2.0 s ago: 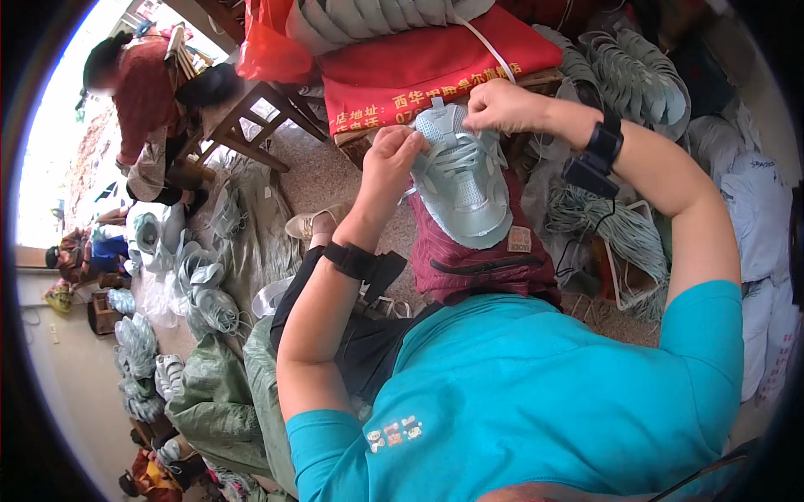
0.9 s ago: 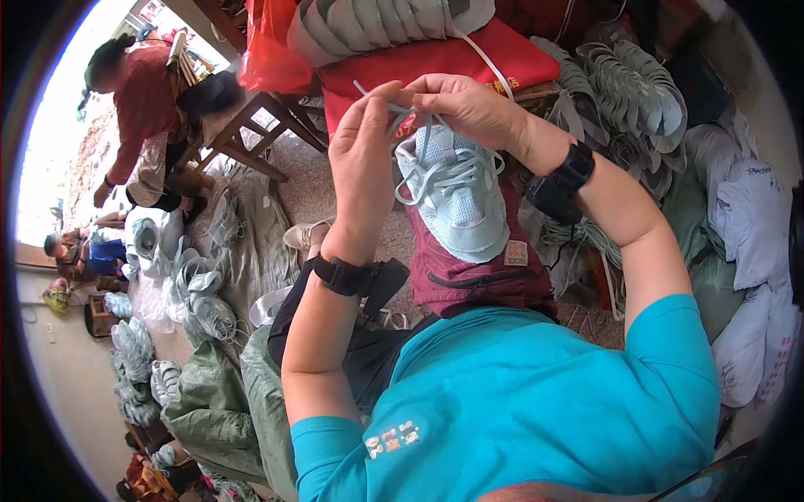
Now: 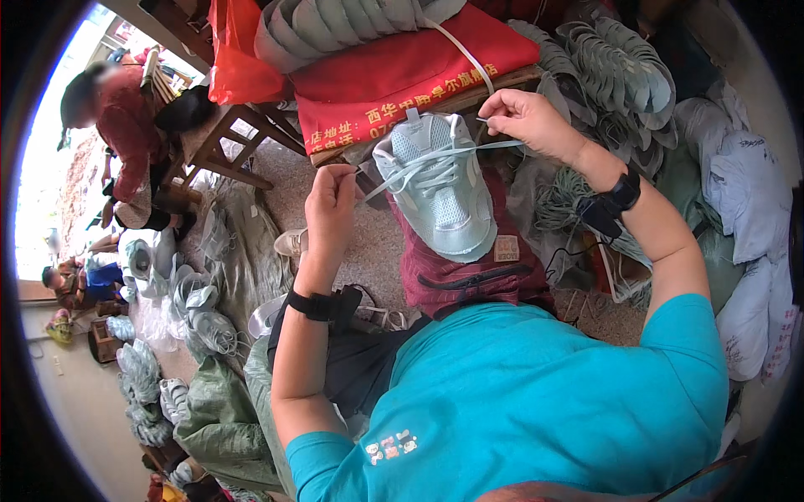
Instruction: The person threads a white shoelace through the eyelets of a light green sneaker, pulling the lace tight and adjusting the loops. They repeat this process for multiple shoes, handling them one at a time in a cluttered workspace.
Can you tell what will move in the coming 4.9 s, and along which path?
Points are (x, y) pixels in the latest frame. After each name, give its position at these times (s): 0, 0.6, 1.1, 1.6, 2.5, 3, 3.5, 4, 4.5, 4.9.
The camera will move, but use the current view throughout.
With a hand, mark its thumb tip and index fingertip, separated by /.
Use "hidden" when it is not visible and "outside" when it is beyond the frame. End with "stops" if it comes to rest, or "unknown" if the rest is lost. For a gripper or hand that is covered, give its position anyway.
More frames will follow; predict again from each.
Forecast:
light green sneaker upper: (440, 186) (441, 186) (441, 186) (440, 184) (437, 186) (475, 153) (457, 176) (440, 164) outside (478, 22)
light green sneaker upper: hidden hidden hidden hidden hidden (279, 321) (275, 317) (281, 321) (234, 334) (231, 328)
pale shoelace: (433, 163) (433, 161) (436, 162) (431, 166) (437, 155) (478, 114) (471, 140) (449, 166) (448, 89) (447, 43)
left hand: (351, 177)/(354, 172) (376, 169)/(373, 162) (387, 166)/(387, 150) (392, 161)/(385, 158) (220, 295)/(222, 289) (288, 380)/(292, 382) (281, 332)/(294, 337) (292, 336)/(298, 339) (262, 353)/(265, 344) (257, 352)/(260, 342)
right hand: (490, 122)/(482, 117) (468, 133)/(462, 133) (473, 128)/(459, 124) (470, 125)/(458, 116) (466, 125)/(476, 120) (455, 45)/(454, 52) (474, 111)/(459, 122) (483, 70)/(455, 86) outside (465, 0)/(446, 17)

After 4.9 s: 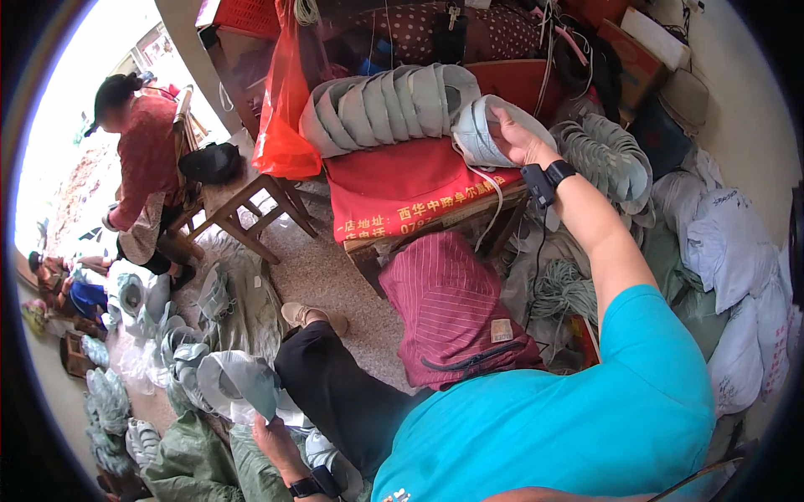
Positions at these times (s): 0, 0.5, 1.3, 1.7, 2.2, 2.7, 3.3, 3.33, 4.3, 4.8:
light green sneaker upper: (498, 132) (500, 127) (497, 134) (510, 134) (503, 104) (496, 106) stops
light green sneaker upper: (239, 384) (257, 370) (464, 308) (479, 297) (470, 315) (463, 305) (455, 270) (452, 266) (451, 278) (443, 287)
white strap: (495, 188) (495, 188) (502, 183) (525, 82) (510, 100) (510, 100) (510, 100) (510, 100) hidden hidden
left hand: (257, 413)/(262, 404) (265, 404)/(269, 393) (401, 320)/(416, 343) (420, 313)/(435, 344) (420, 333)/(429, 361) (413, 321)/(430, 349) (370, 244)/(393, 244) (378, 244)/(391, 237) (424, 243)/(405, 236) (419, 255)/(398, 243)
right hand: (487, 109)/(469, 123) (440, 144)/(435, 152) (482, 114)/(486, 114) (515, 50)/(526, 47) (453, 124)/(463, 117) (457, 153)/(462, 127) (468, 192)/(449, 209) (463, 193)/(445, 209) (474, 248)/(474, 248) (580, 301)/(582, 294)

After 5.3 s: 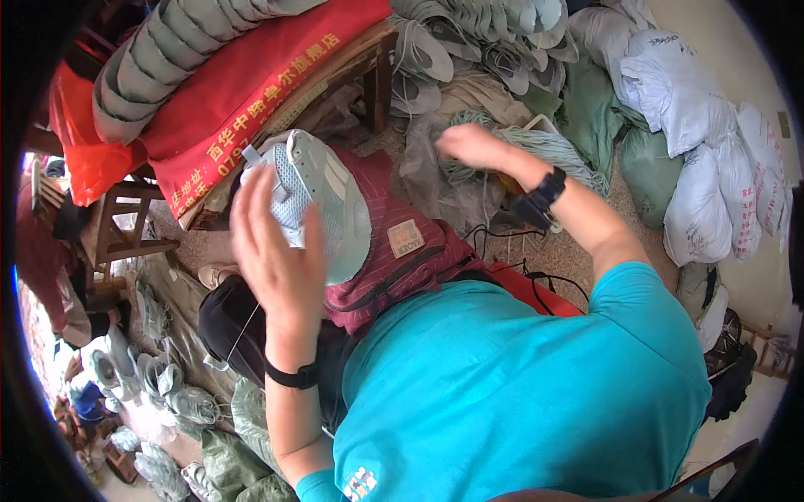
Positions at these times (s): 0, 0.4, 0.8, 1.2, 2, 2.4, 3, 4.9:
pale shoelace: (445, 148) (376, 188) (424, 74) (367, 227) (326, 247) (321, 211) (323, 205) (324, 196)
left hand: (311, 209)/(270, 166) (341, 274)/(352, 279) (309, 284)/(321, 272) (364, 282)/(373, 262) (320, 246)/(340, 258) (321, 233)/(302, 213) (329, 240)/(311, 217) (167, 425)/(168, 422)
right hand: (441, 155)/(446, 155) (429, 108)/(433, 125) (430, 92)/(442, 93) (392, 178)/(404, 195) (337, 241)/(325, 239) (336, 195)/(327, 189) (334, 199)/(336, 189) (418, 163)/(418, 158)

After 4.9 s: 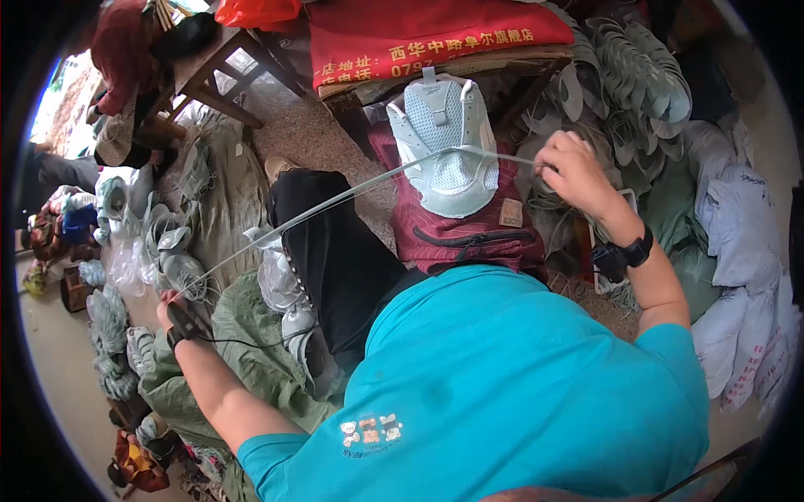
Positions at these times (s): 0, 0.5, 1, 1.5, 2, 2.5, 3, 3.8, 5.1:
light green sneaker upper: (446, 146) (446, 146) (446, 146) (448, 145) (446, 149) (447, 147) (455, 142) (430, 130) (430, 130)
pale shoelace: (447, 149) (452, 146) (454, 149) (454, 147) (442, 153) (458, 148) (465, 140) (456, 133) (462, 104)
left hand: (151, 275)/(154, 273) (384, 149)/(393, 138) (419, 160)/(419, 169) (429, 150)/(427, 162) (415, 164)/(422, 138) (428, 147)/(420, 143) (427, 104)/(434, 110) (432, 86)/(433, 84) (480, 208)/(462, 258)
right hand: (543, 165)/(544, 162) (626, 171)/(624, 163) (575, 168)/(573, 164) (483, 140)/(486, 134) (480, 159)/(463, 137) (469, 137)/(447, 119) (494, 148)/(480, 128) (459, 40)/(455, 58) unknown

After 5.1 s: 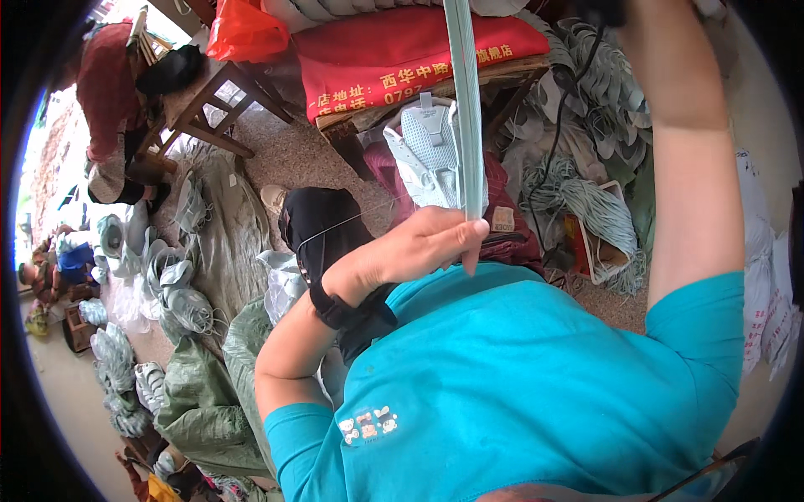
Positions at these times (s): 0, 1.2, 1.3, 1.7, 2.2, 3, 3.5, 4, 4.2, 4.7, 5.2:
light green sneaker upper: (432, 156) (439, 164) (438, 165) (430, 166) (440, 167) (443, 164) stops
pale shoelace: (466, 138) (425, 70) (424, 70) (427, 65) (431, 73) (405, 115) (440, 158) (442, 154) (442, 159) (441, 162) (447, 160)
left hand: (484, 224)/(469, 269) (401, 98)/(419, 131) (404, 94)/(421, 127) (415, 62)/(428, 98) (407, 71)/(425, 109) (342, 64)/(382, 72) (165, 228)/(169, 233) (348, 148)/(362, 151) (397, 161)/(408, 169) (411, 171)/(415, 185) (410, 167)/(406, 147)

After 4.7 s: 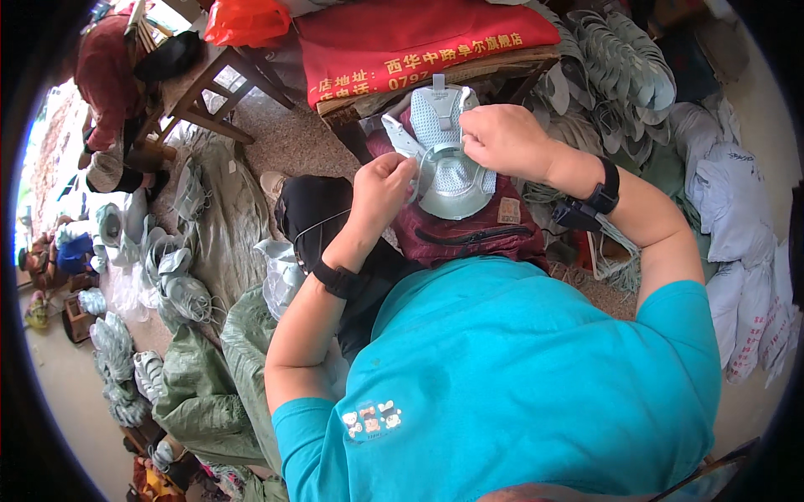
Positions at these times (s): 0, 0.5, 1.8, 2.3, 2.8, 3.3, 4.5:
left hand: (412, 160)/(416, 175) (411, 155)/(407, 135) (368, 49)/(389, 66) (413, 169)/(409, 162) (405, 129)/(400, 122) (267, 91)/(278, 98) (402, 149)/(407, 160)
right hand: (469, 139)/(478, 137) (479, 136)/(460, 121) (403, 73)/(395, 96) unknown

